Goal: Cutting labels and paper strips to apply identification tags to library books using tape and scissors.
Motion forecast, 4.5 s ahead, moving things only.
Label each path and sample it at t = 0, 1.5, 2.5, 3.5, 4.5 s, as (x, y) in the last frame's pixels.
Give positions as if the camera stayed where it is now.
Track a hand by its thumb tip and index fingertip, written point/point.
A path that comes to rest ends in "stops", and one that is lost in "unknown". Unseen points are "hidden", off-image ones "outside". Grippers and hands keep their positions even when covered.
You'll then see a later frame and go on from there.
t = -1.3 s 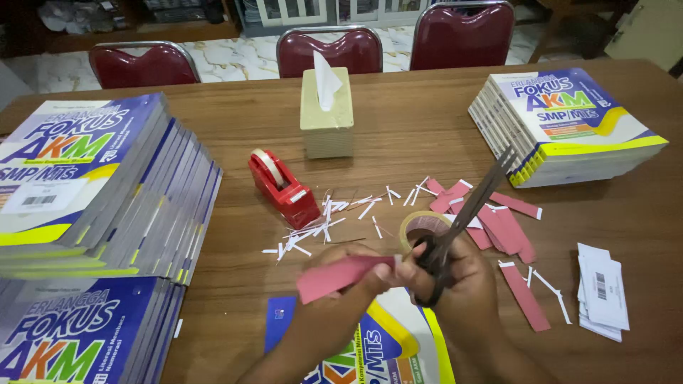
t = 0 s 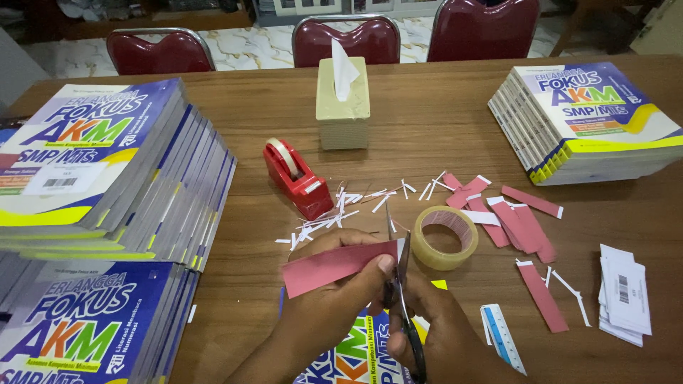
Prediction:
pink paper strip: (341, 266) (354, 199) (372, 207) (365, 203) (363, 221)
black-handled scissors: (400, 286) (382, 267) stops
left hand: (384, 267)/(380, 251) (364, 229)/(365, 223) (373, 238)/(373, 235) (365, 229)/(369, 220) (368, 232)/(365, 236)
right hand: (388, 341)/(374, 294) (368, 287)/(371, 290) (375, 285)/(371, 289) (371, 292)/(382, 300) (370, 300)/(381, 303)

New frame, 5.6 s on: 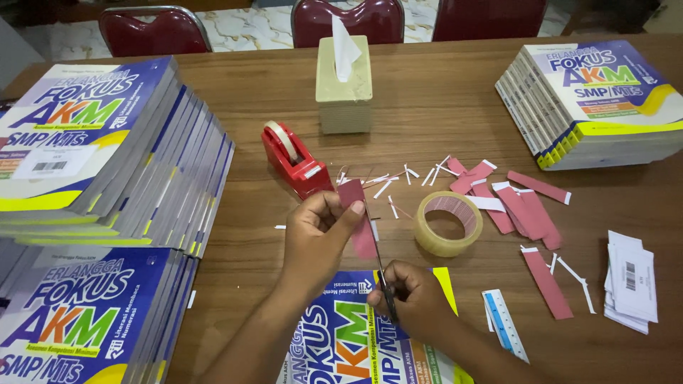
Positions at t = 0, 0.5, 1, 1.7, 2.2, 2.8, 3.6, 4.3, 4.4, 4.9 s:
pink paper strip: (357, 220) (371, 235) (372, 241) (371, 238) (365, 228) outside outside outside stops
black-handled scissors: (382, 272) (387, 273) (390, 273) (390, 267) (398, 244) (346, 236) (327, 234) stops
blue and white ruler: (504, 325) (504, 325) (504, 325) (504, 325) (504, 325) (504, 325) (504, 325) (544, 355) (546, 352) (607, 306)
thin white paper scrap: (488, 317) (488, 317) (488, 317) (488, 317) (488, 317) (488, 317) (488, 317) (488, 317) (488, 317) (502, 313)
left hand: (357, 209)/(355, 216) (370, 223)/(362, 231) (371, 230)/(369, 229) (374, 228)/(369, 234) (361, 212)/(359, 215) (357, 331)/(355, 332) outside (504, 330)/(495, 294) (505, 313)/(505, 274) (503, 321)/(513, 303)
right hand: (366, 299)/(389, 299) (373, 293)/(388, 295) (375, 294)/(383, 292) (372, 294)/(388, 295) (385, 268)/(390, 274) (372, 269)/(364, 239) (485, 311)/(483, 294) outside/(543, 368) outside/(541, 365) (587, 316)/(585, 304)

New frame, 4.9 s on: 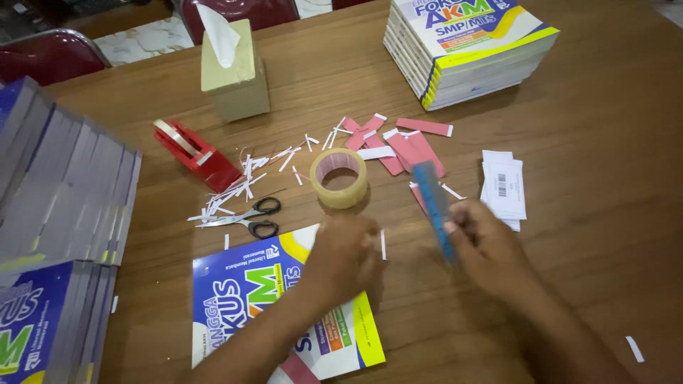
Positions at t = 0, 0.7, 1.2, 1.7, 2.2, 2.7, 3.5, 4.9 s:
pink paper strip: (299, 370) (299, 370) (262, 381) (244, 336) (261, 316) (281, 318) (266, 322) (266, 322)
blue and white ruler: (435, 211) (384, 250) (348, 345) (362, 294) (362, 322) (358, 320) (363, 329) (363, 328)
thin white paper scrap: (383, 244) (381, 196) stops
left hand: (375, 250)/(379, 232) (320, 346)/(318, 314) (296, 381)/(296, 358) (295, 349)/(291, 325) (307, 348)/(297, 323) (317, 355)/(306, 326) (310, 350)/(302, 324) (308, 354)/(302, 324)
right hand: (447, 227)/(447, 217) (414, 258)/(402, 250) (370, 377)/(367, 322) (395, 315)/(379, 281) (402, 338)/(384, 311) (388, 345)/(381, 316) (397, 350)/(385, 319) (397, 348)/(384, 316)

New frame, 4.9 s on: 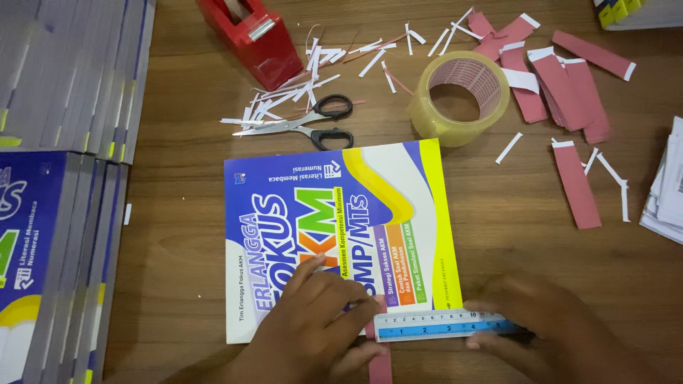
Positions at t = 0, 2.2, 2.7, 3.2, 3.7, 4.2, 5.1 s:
pink paper strip: (379, 352) hidden hidden hidden outside outside outside
blue and white ruler: (448, 324) hidden hidden (478, 264) stops
small piece of clear tape: hidden hidden (260, 28) (266, 52) (303, 225) (352, 343) (378, 304)
right hand: (478, 351)/(467, 308) (264, 26)/(262, 24) (267, 36)/(282, 12) (267, 59)/(279, 27) (317, 235)/(316, 225) (379, 347)/(378, 336) (396, 332)/(393, 294)

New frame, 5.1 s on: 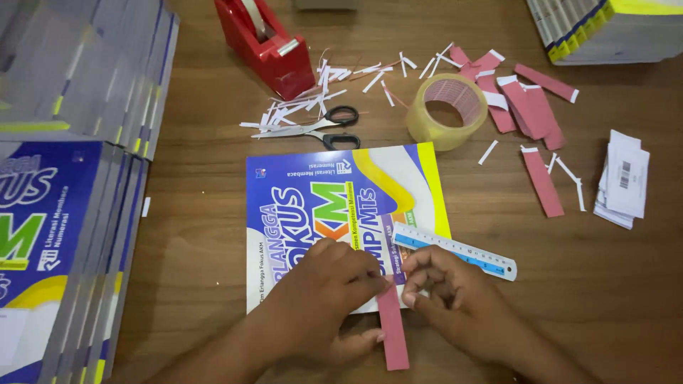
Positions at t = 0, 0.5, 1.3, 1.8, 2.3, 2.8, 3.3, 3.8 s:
pink paper strip: (392, 323) (380, 284) (382, 281) (395, 291) (444, 355) stops
blue and white ruler: (455, 252) (455, 252) (455, 252) (450, 242) (474, 211) (515, 259) hidden hidden
roll of clear packing tape: (447, 111) (447, 111) (447, 111) (447, 111) (447, 111) (450, 114) (463, 160) (499, 201)
Fokus AKM book: (348, 226) (348, 226) (348, 226) (348, 226) (348, 226) (349, 232) (351, 186) (410, 204)
left hand: (380, 337)/(385, 290) (378, 322)/(381, 282) (386, 320)/(386, 277) (378, 325)/(392, 265) (373, 328)/(368, 238) (375, 332)/(372, 242) (356, 271)/(365, 190) (534, 252)/(573, 149)
right hand: (411, 303)/(405, 272) (409, 302)/(400, 265) (400, 293)/(405, 268) (445, 254)/(456, 230) (477, 227)/(479, 200) (451, 158)/(439, 122) (482, 229)/(481, 197) (489, 254)/(497, 236)

